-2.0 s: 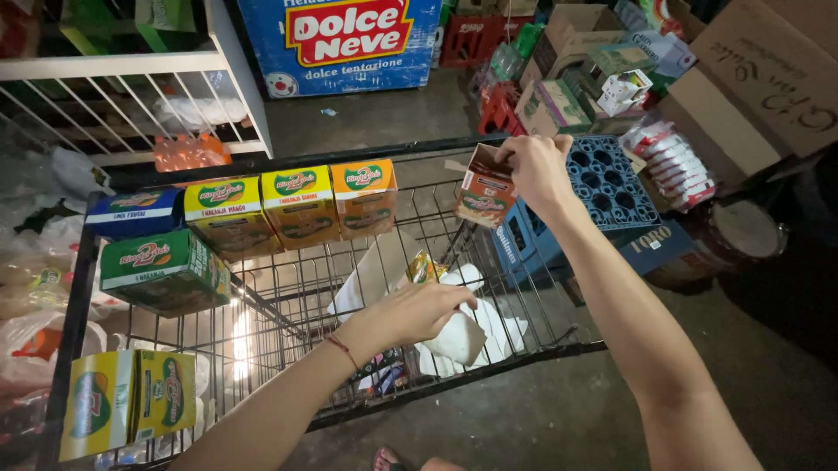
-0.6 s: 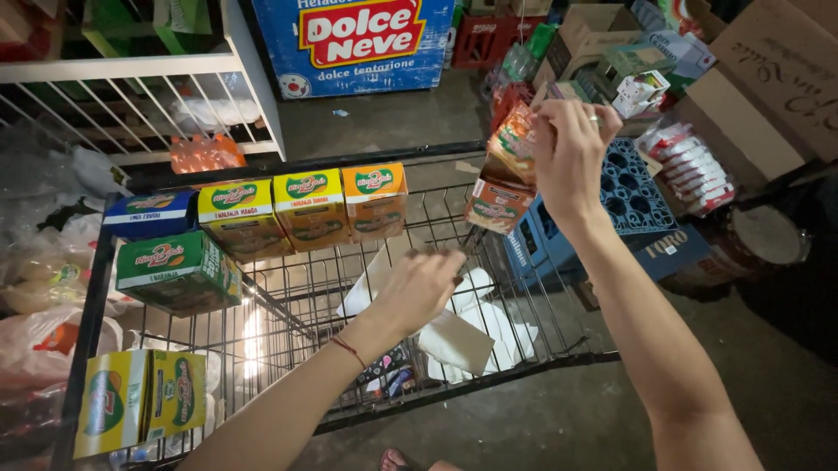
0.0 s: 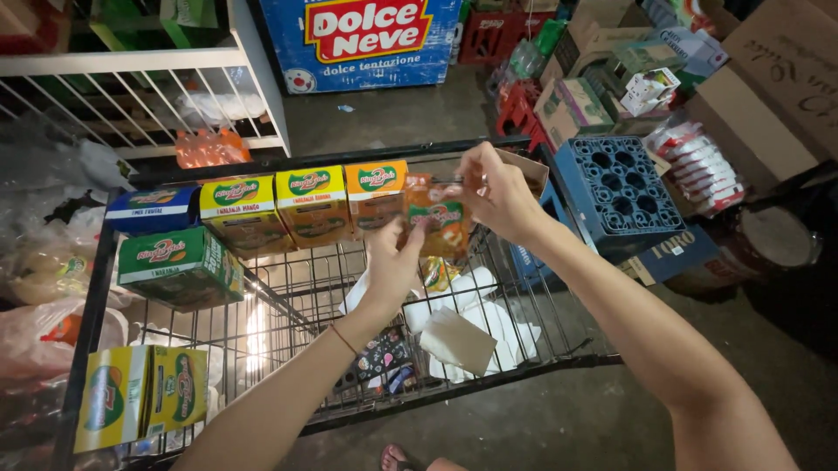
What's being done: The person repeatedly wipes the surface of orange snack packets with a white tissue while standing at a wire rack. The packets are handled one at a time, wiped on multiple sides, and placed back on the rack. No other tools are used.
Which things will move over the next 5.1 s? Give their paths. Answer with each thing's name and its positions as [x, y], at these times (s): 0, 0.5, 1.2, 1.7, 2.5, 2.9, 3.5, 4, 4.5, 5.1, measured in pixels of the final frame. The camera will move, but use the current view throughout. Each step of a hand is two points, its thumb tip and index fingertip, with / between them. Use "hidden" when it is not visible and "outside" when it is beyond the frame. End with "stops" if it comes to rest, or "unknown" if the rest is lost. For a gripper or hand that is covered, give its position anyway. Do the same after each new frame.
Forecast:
orange packet with green logo: [437, 218] [449, 223] [434, 236] [432, 236] [434, 232] [435, 230] [435, 230] [435, 230] [435, 230] hidden
orange packet with green logo: hidden hidden hidden hidden hidden hidden hidden [509, 153] [465, 211] [441, 238]
left hand: [434, 223]/[438, 228] [419, 233]/[406, 205] [441, 294]/[449, 270] [468, 300]/[458, 253] [436, 306]/[440, 288] [461, 294]/[460, 269] [437, 309]/[440, 294] [439, 308]/[442, 292] [464, 237]/[418, 198] [437, 239]/[433, 253]
right hand: [447, 189]/[464, 172] [470, 215]/[463, 212] [457, 239]/[450, 223] [446, 239]/[446, 232] [441, 247]/[444, 228] [457, 177]/[463, 181] [513, 179]/[511, 178] [514, 160]/[506, 155] [470, 180]/[466, 195] [450, 204]/[468, 195]

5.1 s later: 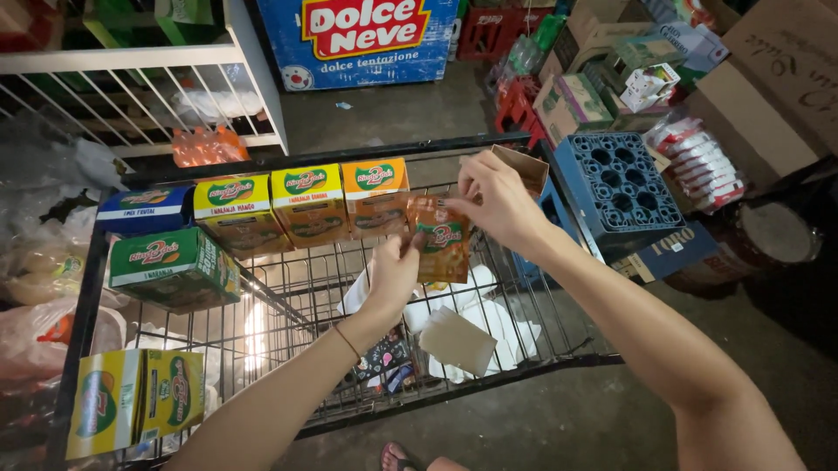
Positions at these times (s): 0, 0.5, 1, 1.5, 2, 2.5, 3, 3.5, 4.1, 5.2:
orange packet with green logo: hidden hidden hidden hidden hidden hidden [440, 200] [419, 255] [401, 275] [384, 256]
left hand: [436, 238]/[432, 252] [414, 251]/[418, 230] [447, 269]/[429, 233] [444, 271]/[426, 232] [444, 289]/[445, 280] [454, 288]/[454, 285] [435, 219]/[406, 177] [409, 257]/[404, 242] [377, 260]/[386, 239] [393, 303]/[419, 259]
right hand: [449, 203]/[467, 193] [469, 264]/[434, 233] [478, 248]/[441, 237] [473, 251]/[437, 238] [489, 161]/[489, 162] [519, 168]/[508, 168] [467, 173]/[444, 176] [436, 220]/[430, 211] [471, 259]/[434, 232] [465, 258]/[425, 235]

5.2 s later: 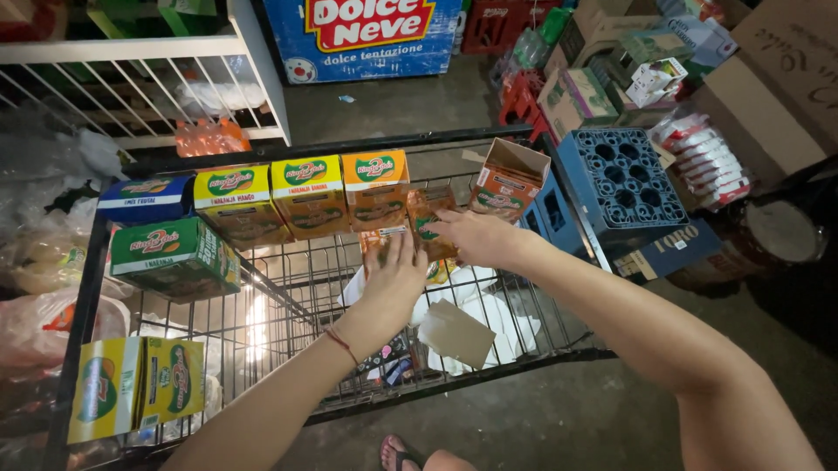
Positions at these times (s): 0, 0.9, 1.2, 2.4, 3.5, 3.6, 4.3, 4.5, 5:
orange packet with green logo: [432, 225] [430, 202] stops
orange packet with green logo: hidden hidden hidden hidden [419, 192] [415, 190] [443, 224] [445, 230] [444, 236]
left hand: [394, 296]/[420, 253] [404, 314]/[414, 294] [396, 307]/[409, 297] [395, 294]/[417, 260] [410, 210]/[425, 220] [402, 213]/[418, 217] [440, 244]/[403, 196] [432, 270]/[432, 217] [428, 292]/[429, 267]
right hand: [466, 252]/[427, 228] [436, 238]/[416, 211] [468, 169]/[471, 160] [513, 165]/[526, 172] [434, 188]/[445, 168] [429, 184]/[439, 171] [466, 212]/[452, 210] [463, 227]/[446, 217] [457, 229]/[458, 211]

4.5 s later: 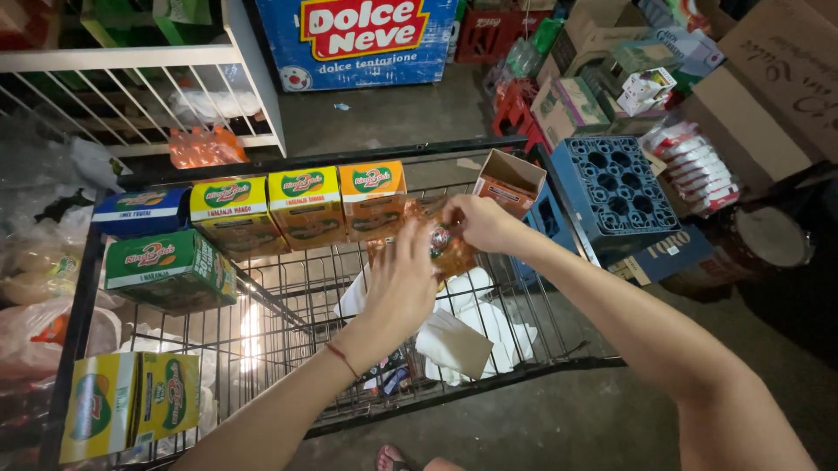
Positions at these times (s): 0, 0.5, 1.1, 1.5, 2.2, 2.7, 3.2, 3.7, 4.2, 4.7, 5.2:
orange packet with green logo: hidden hidden hidden hidden [448, 220] [427, 220] [399, 269] [402, 275] [400, 269] [387, 263] [387, 263]
orange packet with green logo: hidden hidden hidden hidden hidden hidden hidden hidden hidden [516, 140] [424, 240]
left hand: [429, 279]/[429, 228] [425, 301]/[426, 276] [428, 314]/[427, 299] [428, 314]/[434, 282] [461, 254]/[416, 198] [418, 214]/[408, 244] [388, 289]/[367, 245] [407, 282]/[401, 254] [406, 312]/[410, 275] [429, 283]/[414, 240] [403, 256]/[400, 271]
right hand: [460, 236]/[443, 226] [454, 239]/[454, 220] [506, 182]/[492, 176] [508, 177]/[502, 165] [454, 189]/[446, 187] [447, 169]/[446, 154] [477, 156]/[474, 152] [493, 176]/[487, 176] [508, 178]/[498, 170] [545, 119]/[523, 120] [429, 211]/[420, 206]

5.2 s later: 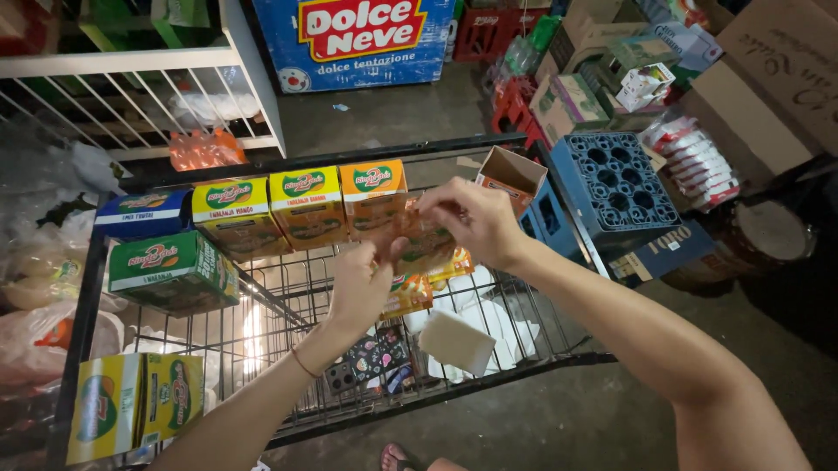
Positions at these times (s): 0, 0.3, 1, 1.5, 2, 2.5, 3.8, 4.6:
open orange-brown cardboard packet box: [509, 179] [509, 179] [509, 179] [509, 179] [487, 196] [494, 195] [500, 176] [477, 195]
orange packet with green logo: [424, 238] [412, 239] [447, 260] [444, 259] [451, 267] stops
left hand: [403, 256]/[401, 270] [388, 238]/[397, 261] [428, 318]/[430, 296] [410, 315]/[422, 294] [439, 311]/[441, 284] [438, 312]/[442, 289] [435, 258]/[395, 206] [409, 258]/[401, 276]
right hand: [429, 211]/[420, 206] [428, 226]/[433, 214] [452, 242]/[452, 236] [453, 237]/[453, 229] [486, 174]/[491, 178] [497, 199]/[502, 188] [437, 233]/[427, 223] [472, 218]/[489, 206]

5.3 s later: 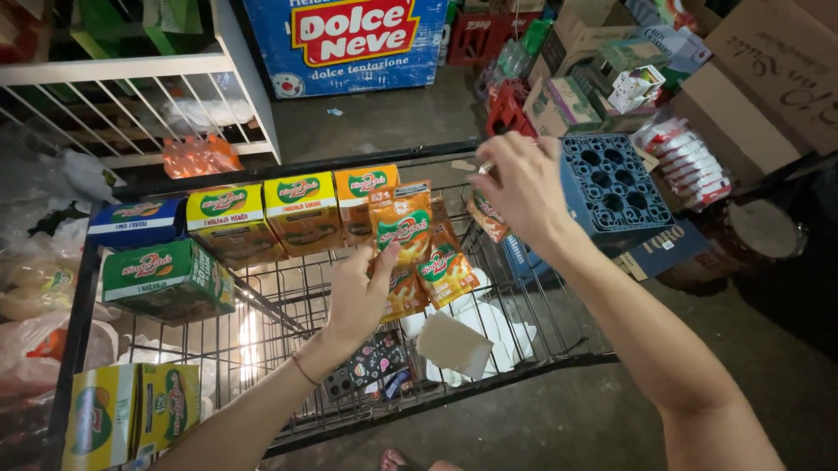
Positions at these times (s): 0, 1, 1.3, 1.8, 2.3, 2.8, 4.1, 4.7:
open orange-brown cardboard packet box: [488, 209] [511, 187] [511, 187] [511, 187] [511, 187] [496, 202] [495, 198] [499, 194]
orange packet with green logo: [403, 229] [407, 238] [437, 239] [431, 230] stops
left hand: [392, 250]/[393, 278] [397, 260]/[400, 280] [424, 282]/[400, 233] [423, 317]/[417, 270] [414, 320]/[416, 283] [416, 317]/[415, 275] [429, 308]/[433, 273] [419, 292]/[420, 259]
right hand: [475, 183]/[481, 160] [417, 222]/[434, 202] [447, 213]/[453, 208] [438, 217]/[434, 205] [438, 228]/[438, 201] [485, 150]/[513, 174] [502, 159]/[516, 190] [548, 115]/[533, 120]

